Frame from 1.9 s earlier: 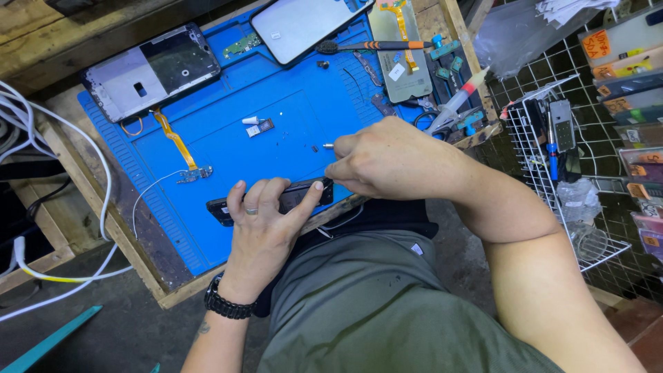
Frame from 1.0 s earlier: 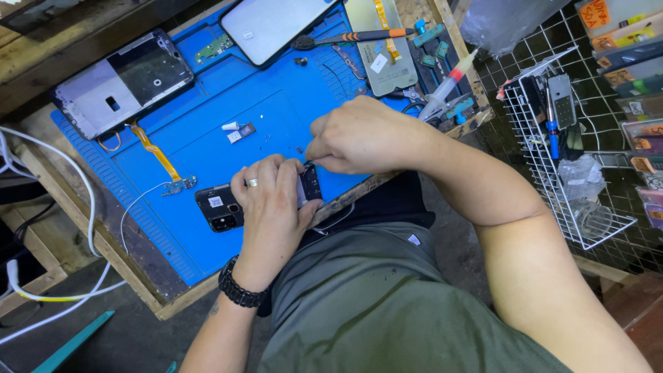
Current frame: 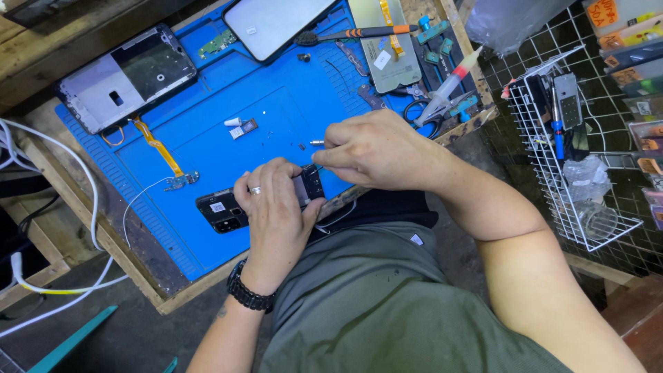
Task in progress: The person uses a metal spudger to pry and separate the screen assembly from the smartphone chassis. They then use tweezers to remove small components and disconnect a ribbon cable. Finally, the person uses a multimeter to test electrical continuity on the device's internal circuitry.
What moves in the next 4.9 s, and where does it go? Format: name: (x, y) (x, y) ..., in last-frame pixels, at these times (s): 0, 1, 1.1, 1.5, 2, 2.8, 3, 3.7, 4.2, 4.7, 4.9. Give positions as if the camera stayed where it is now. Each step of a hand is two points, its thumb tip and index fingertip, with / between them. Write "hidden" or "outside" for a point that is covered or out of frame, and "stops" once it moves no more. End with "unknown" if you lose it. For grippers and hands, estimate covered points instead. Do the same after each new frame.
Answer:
opened black smartphone: (260, 198) (264, 201) (264, 201) (266, 199) (263, 200) (286, 192) (286, 191) (266, 201) stops
black metal tweezers: (319, 164) (314, 162) (316, 161) (328, 163) (326, 170) (376, 140) (395, 150) (358, 166) (361, 187) (345, 199) (328, 197)
small black phone speaker cover: (314, 182) (319, 184) (319, 185) (319, 183) (316, 183) (334, 176) (336, 175) (321, 186) stops
left hand: (322, 204)/(299, 167) (323, 204)/(306, 172) (324, 203)/(308, 171) (327, 203)/(310, 168) (326, 202)/(308, 169) (341, 193)/(328, 165) (338, 191)/(329, 166) (315, 197)/(309, 181) stops
right hand: (335, 170)/(320, 160) (329, 159)/(326, 159) (328, 158)/(323, 161) (341, 160)/(335, 160) (342, 169)/(328, 161) (389, 150)/(369, 126) (385, 160)/(370, 140) (345, 174)/(337, 162) (336, 190)/(331, 177) (334, 196)/(323, 186) (329, 194)/(311, 188)

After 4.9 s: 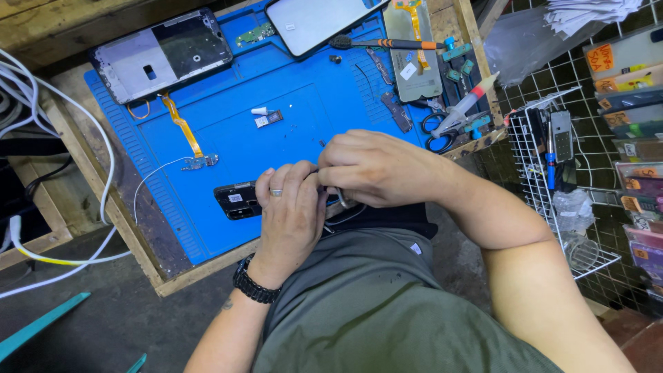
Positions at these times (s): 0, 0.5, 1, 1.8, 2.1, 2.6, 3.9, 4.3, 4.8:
opened black smartphone: (277, 195) (277, 195) (276, 195) (272, 189) (261, 195) stops
black metal tweezers: (340, 195) (307, 161) (300, 138) (293, 124) (280, 125) (363, 111) (360, 123) stops
silver precision screwdriver: (357, 143) (357, 143) (357, 143) (357, 143) (357, 143) (357, 143) (328, 160) (321, 163) hidden
small black phone speaker cover: (333, 188) (334, 189) (332, 186) (325, 180) (312, 184) (308, 183) (311, 183) (310, 183) (314, 189)
left hand: (325, 193)/(321, 175) (326, 195)/(321, 175) (324, 194)/(324, 173) (325, 202)/(316, 164) (315, 208)/(302, 167) (311, 208)/(296, 165) (315, 208)/(301, 165) stops
right hand: (340, 192)/(325, 184) (317, 180)/(312, 166) (310, 166)/(314, 158) (298, 151)/(304, 148) (282, 146)/(288, 142) (347, 126)/(352, 120) (330, 163)/(336, 145) (326, 176)/(325, 164) (320, 181)/(307, 167)

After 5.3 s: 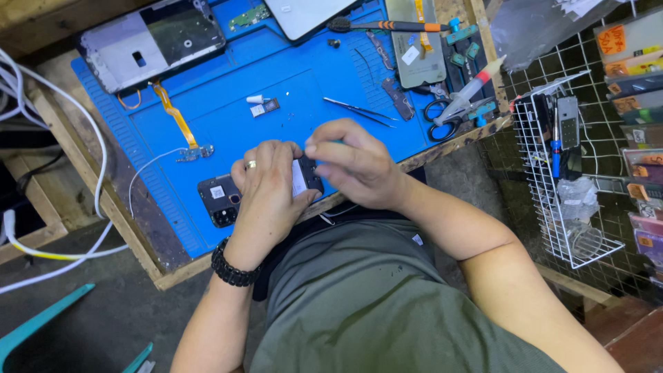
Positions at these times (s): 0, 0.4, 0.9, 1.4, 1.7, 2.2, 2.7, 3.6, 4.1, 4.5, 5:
opened black smartphone: (261, 190) (261, 189) (261, 189) (260, 189) (261, 189) (242, 192) (245, 192) stops
black metal tweezers: (360, 111) (360, 111) (360, 111) (360, 111) (360, 111) (360, 111) (360, 111) (351, 108) (369, 120) (354, 186) (341, 177)
silver precision screwdriver: hidden hidden hidden hidden hidden (334, 160) (358, 159) stops
small black phone speaker cover: (312, 175) (312, 173) (312, 173) (311, 173) (312, 172) (290, 168) (292, 169) (289, 161) (289, 162) stops
left hand: (316, 197)/(300, 153) (316, 198)/(301, 154) (316, 197)/(300, 155) (317, 197)/(298, 154) (316, 197)/(295, 150) (300, 196)/(270, 152) (296, 199)/(270, 158) (295, 188)/(267, 157) (297, 188)/(269, 156) (300, 190)/(272, 156) (300, 193)/(272, 158)
right hand: (323, 165)/(310, 152) (324, 162)/(313, 146) (329, 162)/(319, 148) (334, 151)/(315, 136) (328, 151)/(306, 131) (345, 164)/(332, 150) (376, 96)/(375, 82) (351, 130)/(346, 108) (367, 131)/(370, 119) (342, 189)/(350, 173) (332, 180)/(337, 169)

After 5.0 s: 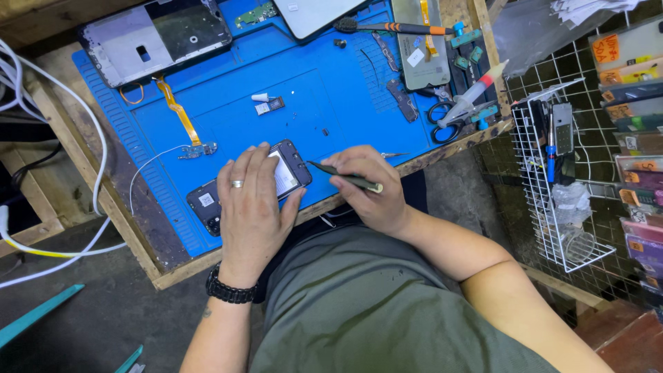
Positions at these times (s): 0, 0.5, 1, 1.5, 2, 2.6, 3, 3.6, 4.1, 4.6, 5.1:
black metal tweezers: (346, 176) (343, 138) (335, 148) (306, 124) (303, 111) (301, 105) (301, 104) (323, 101) (346, 187) (327, 194) (327, 194)
silver precision screwdriver: (387, 155) (387, 155) (387, 155) (387, 155) (387, 155) (387, 155) (387, 155) (387, 155) (387, 155) (341, 151) (330, 163)
small black phone speaker cover: (296, 163) (307, 175) (309, 175) (309, 176) (309, 176) (305, 175) stops
left hand: (302, 192)/(275, 156) (305, 201)/(289, 176) (306, 200)/(290, 177) (308, 200)/(294, 172) (307, 203)/(296, 158) (305, 205)/(293, 155) (303, 205)/(290, 156) (303, 205)/(288, 157) (301, 204)/(286, 152) stops
right hand: (335, 180)/(340, 169) (338, 149)/(347, 129) (326, 157)/(332, 140) (302, 136)/(300, 115) (296, 117)/(297, 102) (288, 112)/(290, 96) (288, 110)/(288, 97) (302, 107)/(310, 94) (345, 188)/(331, 174) (353, 161)/(338, 141) (331, 165)/(339, 147)

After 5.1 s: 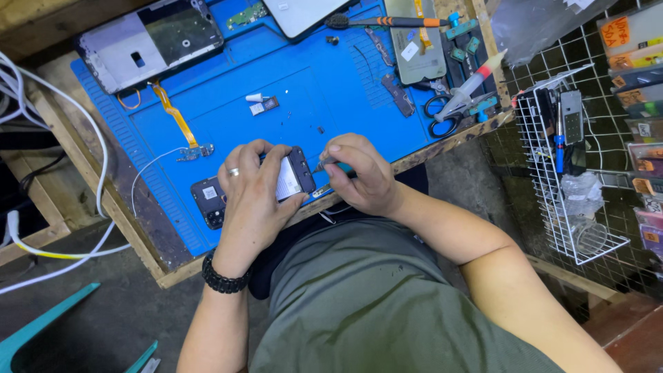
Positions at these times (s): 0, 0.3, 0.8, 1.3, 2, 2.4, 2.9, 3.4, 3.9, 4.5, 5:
silver precision screwdriver: (324, 162) (324, 163) hidden hidden (311, 175) (315, 166) (320, 154) (314, 151) (310, 148) (304, 137) (299, 145)
right hand: (329, 164)/(335, 146) (330, 167)/(337, 154) (313, 190)/(303, 175) (318, 178)/(310, 165) (318, 182)/(308, 171) (322, 184)/(306, 175) (336, 155)/(329, 136) (310, 159)/(297, 147) (311, 157)/(302, 146) (322, 132)/(318, 124) (309, 151)/(311, 141)

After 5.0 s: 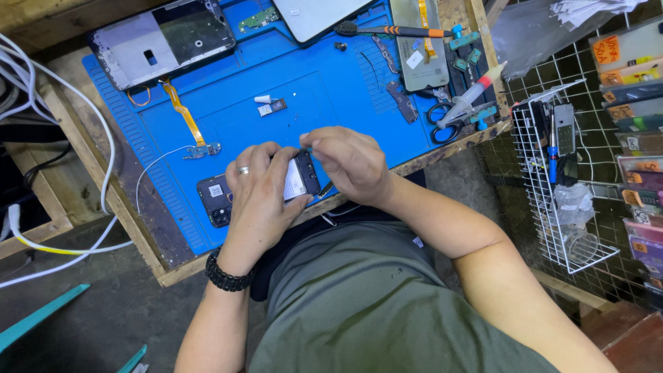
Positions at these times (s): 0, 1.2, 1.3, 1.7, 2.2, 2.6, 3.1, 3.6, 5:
silver precision screwdriver: (306, 146) (306, 144) (315, 145) (328, 132) (341, 114) (343, 109) (347, 113) (358, 104) (278, 115)
small black phone speaker cover: (309, 173) (310, 173) (310, 173) (308, 166) (305, 166) (240, 124) (239, 113) (239, 113) (247, 118)
left hand: (309, 201)/(296, 152) (310, 201)/(299, 150) (311, 201)/(300, 152) (309, 197)/(295, 147) (310, 169)/(296, 149) (243, 121)/(224, 101) (315, 137)/(310, 130) (263, 132)/(247, 117) (252, 133)/(237, 108)
right hand: (314, 153)/(316, 143) (319, 154)/(307, 137) (330, 148)/(321, 131) (341, 127)/(335, 108) (352, 113)/(358, 89) (355, 108)/(366, 81) (361, 110)/(376, 84) (370, 102)/(387, 78) (262, 131)/(247, 112)

